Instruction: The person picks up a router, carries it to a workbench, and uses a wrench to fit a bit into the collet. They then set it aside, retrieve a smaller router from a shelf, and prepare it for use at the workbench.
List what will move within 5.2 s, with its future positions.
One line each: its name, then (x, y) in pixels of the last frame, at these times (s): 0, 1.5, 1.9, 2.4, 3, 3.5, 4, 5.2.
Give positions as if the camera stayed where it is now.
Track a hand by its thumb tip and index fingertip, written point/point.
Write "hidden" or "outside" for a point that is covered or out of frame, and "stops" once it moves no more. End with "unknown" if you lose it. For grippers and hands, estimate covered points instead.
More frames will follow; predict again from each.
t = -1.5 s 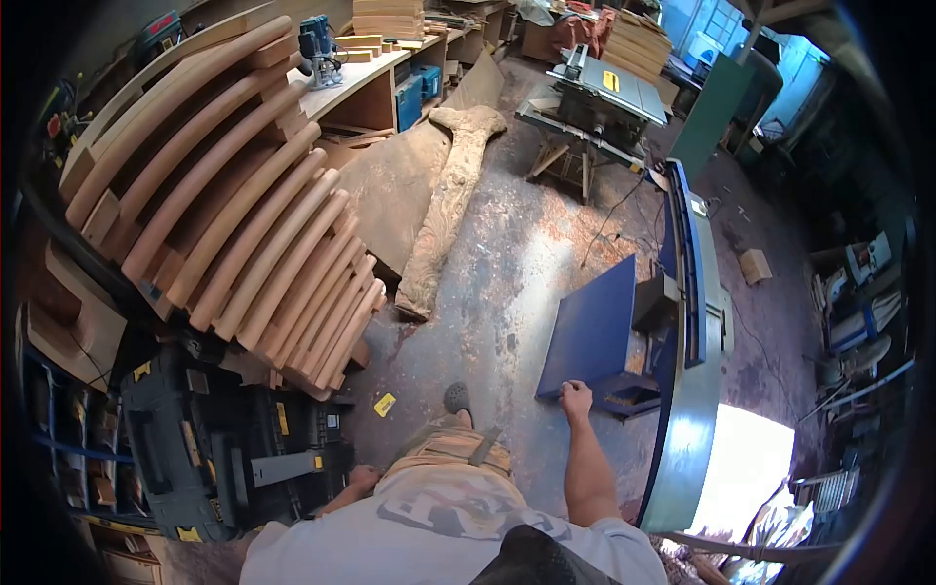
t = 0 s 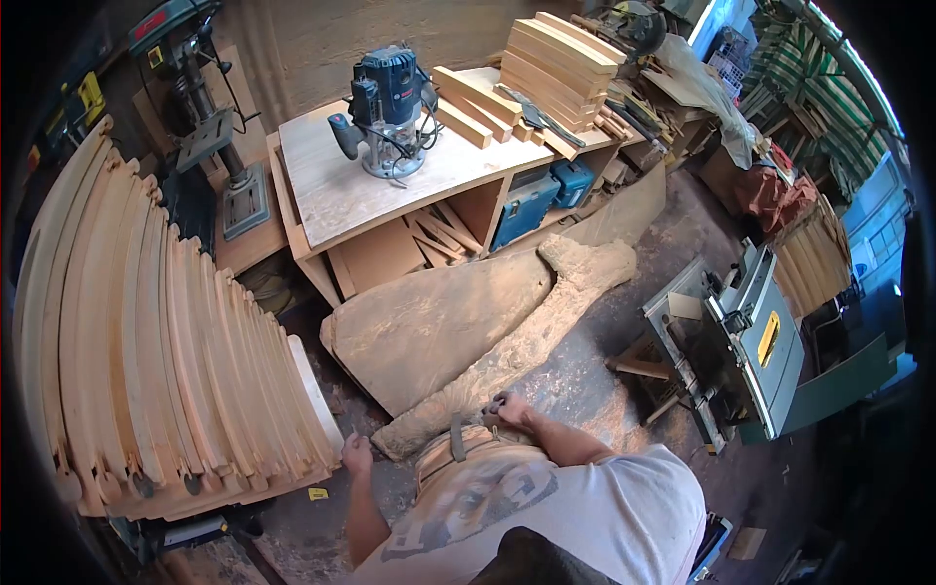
blue Bosch plunge router with black cord: (388, 111) (395, 118) (450, 244) outside outside outside hidden hidden
left hand: (363, 436)/(357, 432) (360, 135)/(349, 150) (402, 286)/(389, 296) outside outside unknown
right hand: (491, 406)/(498, 397) (424, 98)/(425, 103) (474, 197)/(473, 197) (395, 563)/(376, 557) outside unknown

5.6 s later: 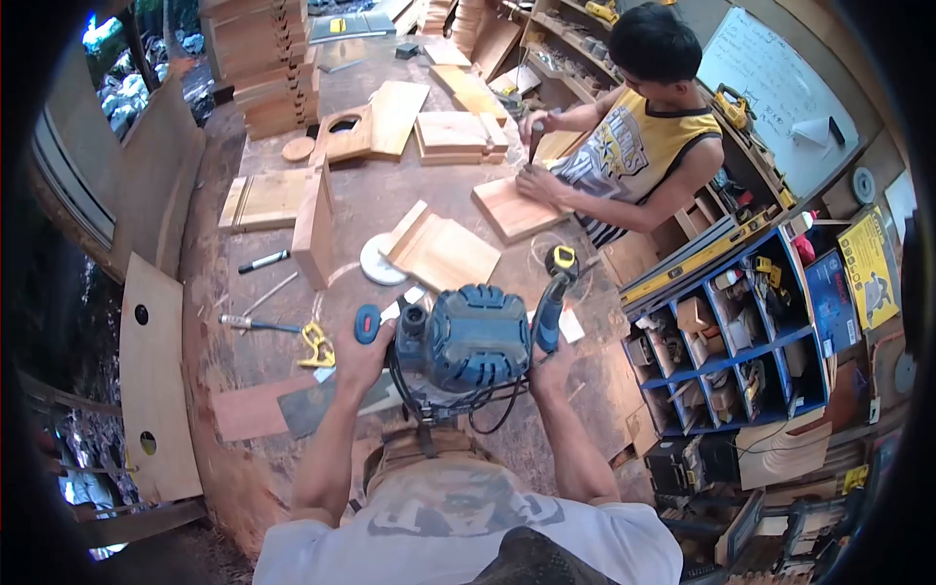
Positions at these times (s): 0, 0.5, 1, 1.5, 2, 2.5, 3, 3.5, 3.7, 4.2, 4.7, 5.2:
blue Bosch plunge router with black cord: (464, 347) (455, 306) (456, 302) (458, 298) (454, 303) (445, 301) (454, 300) (463, 297) (463, 298) (470, 290) (461, 294) (460, 298)
left hand: (390, 318)/(378, 329) (383, 285)/(378, 289) (382, 314)/(355, 298) (415, 360)/(367, 341) (425, 371)/(424, 358) (445, 399)/(442, 395) (419, 353)/(425, 348) (399, 324)/(411, 334) (418, 335)/(383, 318) (431, 336)/(428, 326) (395, 190)/(383, 191) (362, 306)/(357, 300)
right hand: (524, 337)/(531, 328) (517, 300)/(523, 291) (514, 301)/(523, 289) (543, 316)/(541, 311) (588, 322)/(580, 324) (502, 350)/(524, 343) (563, 324)/(569, 303) (574, 237)/(581, 208) (564, 193)/(562, 175) (578, 163)/(556, 160) (568, 177)/(553, 171) (593, 246)/(572, 242)

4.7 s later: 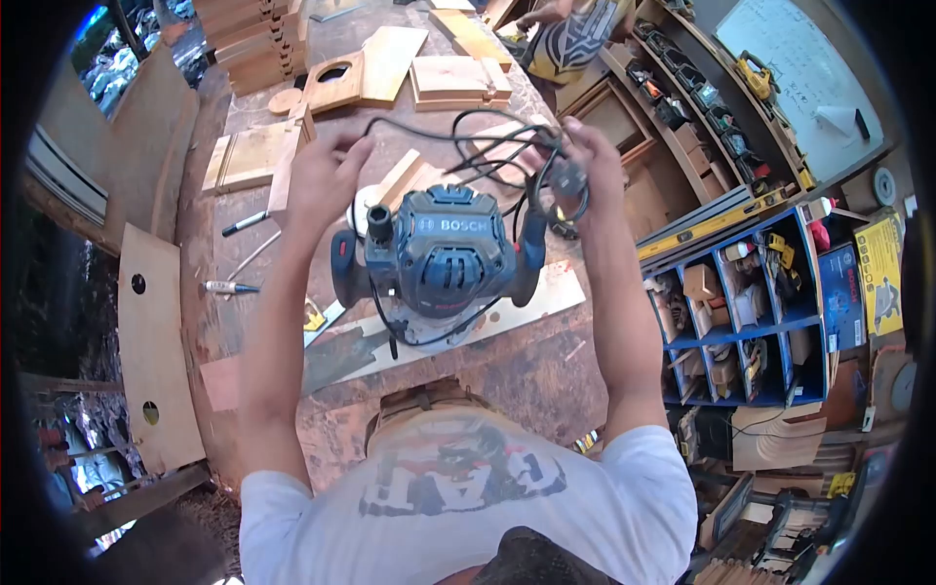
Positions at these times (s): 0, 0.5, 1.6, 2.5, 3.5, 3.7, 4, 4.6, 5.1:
blue Bosch plunge router with black cord: (445, 259) (446, 261) (456, 286) (485, 278) (523, 275) (514, 280) (481, 273) (531, 226) (527, 222)
left hand: (368, 142)/(358, 143) (333, 274)/(329, 267) (513, 204)/(487, 188) (546, 192)/(525, 154) (519, 192)/(484, 156) (527, 216)/(500, 174) (530, 223)/(502, 175) (517, 184)/(470, 149) (502, 173)/(451, 141)
right hand: (574, 127)/(557, 120) (600, 206)/(577, 200) (509, 307)/(522, 298) (546, 197)/(547, 184) (575, 266)/(577, 252) (579, 247)/(582, 233) (592, 179)/(597, 165) (555, 79)/(555, 68) (566, 81)/(565, 76)

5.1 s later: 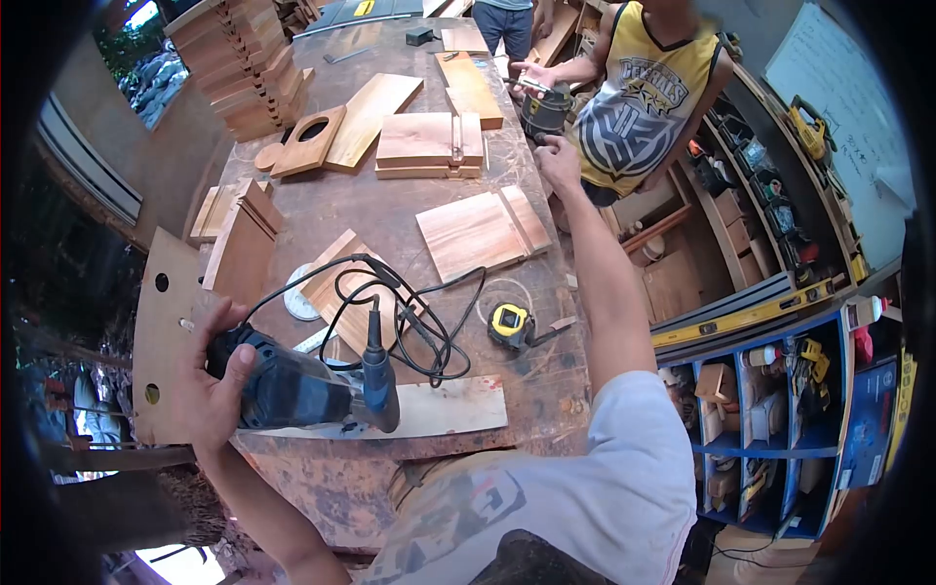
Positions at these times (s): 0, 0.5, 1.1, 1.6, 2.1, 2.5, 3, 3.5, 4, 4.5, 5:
blue Bosch plunge router with black cord: (292, 389) (288, 396) (294, 398) (293, 399) (299, 396) (297, 401) (297, 399) (294, 401) (292, 401) (294, 390) (347, 367)
small metal router bit: hidden hidden hidden hidden hidden hidden hidden (510, 61) (544, 72) (536, 112) (530, 167)
left hand: (248, 344)/(226, 300) (252, 343)/(227, 299) (249, 337)/(223, 296) (248, 339)/(222, 300) (248, 340)/(223, 299) (248, 338)/(225, 298) (250, 339)/(226, 299) (249, 335)/(225, 300) (249, 338)/(225, 300) (248, 342)/(226, 303) (255, 370)/(230, 323)
right hand: (540, 145)/(543, 136) (543, 142)/(546, 129) (540, 123)/(535, 113) (515, 119)/(512, 108) (515, 115)/(517, 102) (508, 113)/(508, 111) (520, 119)/(520, 116) (505, 98)/(527, 85) (543, 85)/(552, 83) (534, 139)/(540, 138) (538, 185)/(530, 195)

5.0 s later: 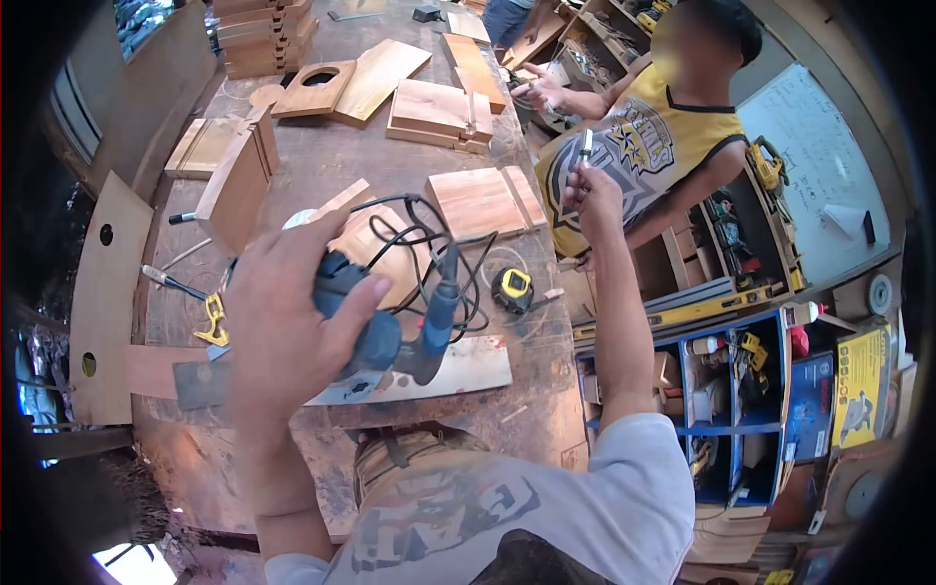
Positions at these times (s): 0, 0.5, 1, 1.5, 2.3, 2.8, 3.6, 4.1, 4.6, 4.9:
blue Bosch plunge router with black cord: (355, 322) (343, 320) (342, 322) (342, 322) (331, 303) (333, 299) (317, 295) (305, 315) (296, 403) (302, 387)
small metal router bit: (585, 149) (494, 340) (485, 341) (482, 345) (475, 343) (472, 349) (464, 342) stops
left hand: (380, 281)/(342, 221) (388, 308)/(355, 242) (452, 298)/(481, 200) (579, 166)/(596, 139) (348, 300)/(343, 235) (322, 295)/(314, 234) (256, 271)/(260, 269) (251, 264)/(255, 266) (219, 298)/(229, 316) (222, 286)/(230, 312)
right hand: (584, 165)/(575, 171) (494, 360)/(494, 361) (486, 355)/(492, 353) (486, 360)/(493, 358) (477, 356)/(486, 353) (473, 365)/(488, 352) (472, 361)/(485, 334) (413, 335)/(419, 316) (409, 440)/(427, 413) (355, 491)/(369, 485)

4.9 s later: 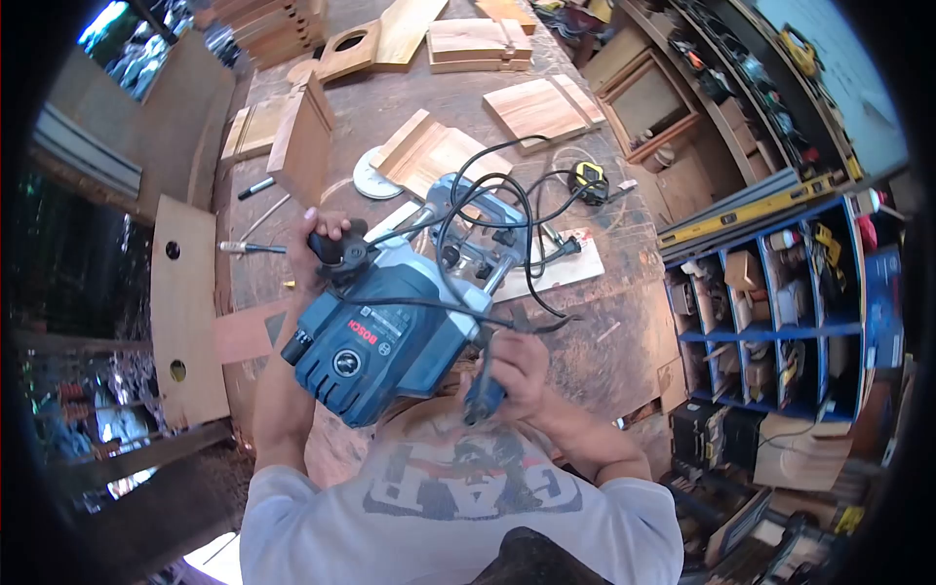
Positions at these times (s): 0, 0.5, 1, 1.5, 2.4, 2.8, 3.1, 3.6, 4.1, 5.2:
blue Bosch plunge router with black cord: (398, 314) (383, 305) (383, 293) (386, 282) (392, 268) (406, 275) (386, 326) (372, 317) (386, 278) (398, 280)
left hand: (308, 209)/(318, 231) (328, 182)/(333, 210) (339, 159)/(340, 185) (366, 182)/(369, 192) (364, 196)/(373, 183) (343, 216)/(359, 203) (354, 321)/(384, 314) (377, 369)/(412, 368) (380, 336)/(411, 340) (371, 346)/(402, 348)
right hand: (464, 376)/(479, 362) (418, 394)/(416, 383) (385, 364)/(377, 355) (382, 365)/(367, 333) (408, 334)/(391, 312) (404, 326)/(358, 284) (331, 244)/(256, 189) (332, 241)/(314, 221) (363, 202)/(362, 196) (406, 179)/(407, 149)

